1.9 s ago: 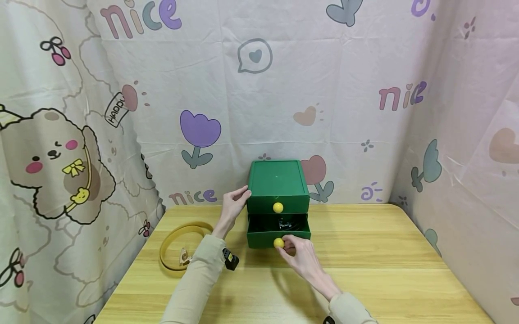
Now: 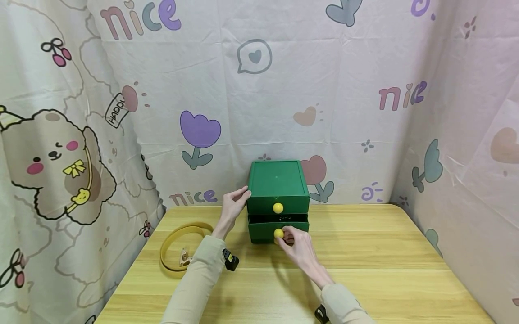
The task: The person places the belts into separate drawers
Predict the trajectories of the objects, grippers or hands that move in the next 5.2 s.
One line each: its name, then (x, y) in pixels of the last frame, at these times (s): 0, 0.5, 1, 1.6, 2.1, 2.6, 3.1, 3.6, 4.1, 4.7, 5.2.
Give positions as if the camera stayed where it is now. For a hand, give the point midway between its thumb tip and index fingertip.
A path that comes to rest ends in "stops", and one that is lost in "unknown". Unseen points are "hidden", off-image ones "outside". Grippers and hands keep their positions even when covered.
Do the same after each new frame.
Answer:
left hand: (244, 190) (244, 190) (244, 190) (244, 190) (244, 190) (244, 190) (243, 190) (243, 189) (243, 189) (236, 194) (239, 220)
right hand: (274, 238) (273, 235) (272, 232) (273, 230) (273, 228) (272, 228) (273, 228) (273, 228) (276, 220) (292, 197) (300, 186)

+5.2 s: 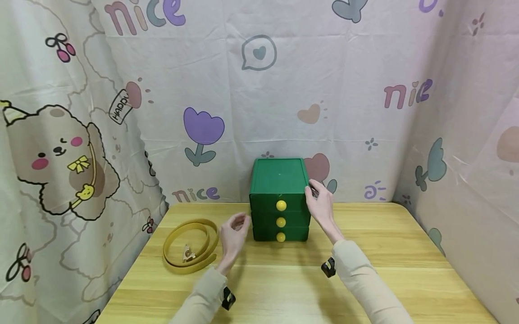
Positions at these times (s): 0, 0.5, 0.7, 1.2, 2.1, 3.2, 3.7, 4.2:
left hand: (243, 217) (268, 237) (272, 239) (276, 239) (277, 240) (277, 243) (277, 247) (278, 252)

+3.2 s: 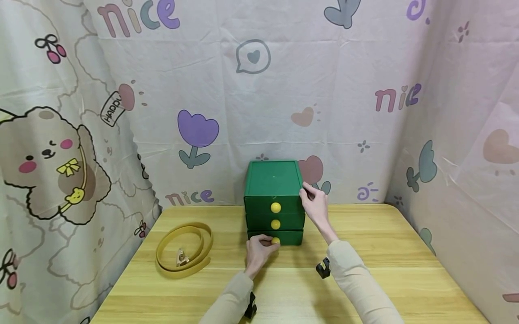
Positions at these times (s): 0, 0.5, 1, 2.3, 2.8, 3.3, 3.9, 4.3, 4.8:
green drawer with yellow knob: (275, 238) (275, 240) (275, 242) (276, 248) (276, 250) (276, 252) stops
left hand: (272, 245) (272, 249) (272, 254) (273, 264) (274, 268) (273, 272) (274, 275) (274, 278) (275, 281)

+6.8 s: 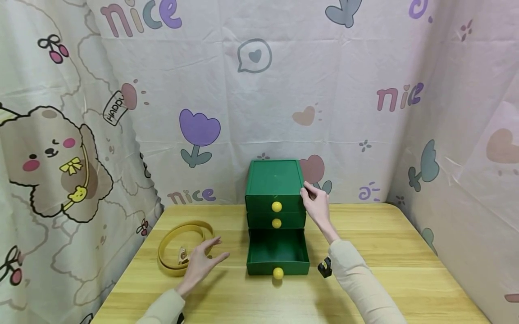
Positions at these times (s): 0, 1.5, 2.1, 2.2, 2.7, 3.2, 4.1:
coiled yellow belt: (186, 247) (191, 246) (195, 244) (195, 244) (199, 244) (210, 242) (222, 240)
left hand: (218, 249) (202, 258) (208, 257) (208, 257) (210, 255) (215, 254) (220, 253)

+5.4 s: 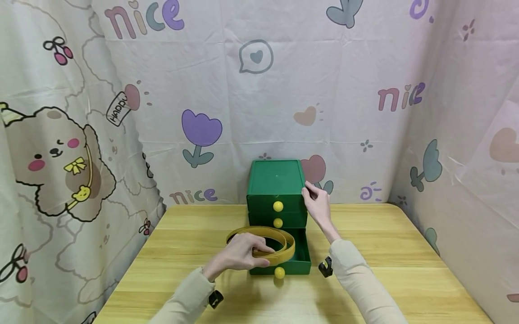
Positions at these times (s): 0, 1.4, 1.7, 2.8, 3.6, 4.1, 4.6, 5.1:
coiled yellow belt: (261, 246) (281, 245) (281, 244) (282, 244) (281, 244) stops
left hand: (268, 262) (283, 259) (279, 259) (279, 254) (278, 255) (280, 257) stops

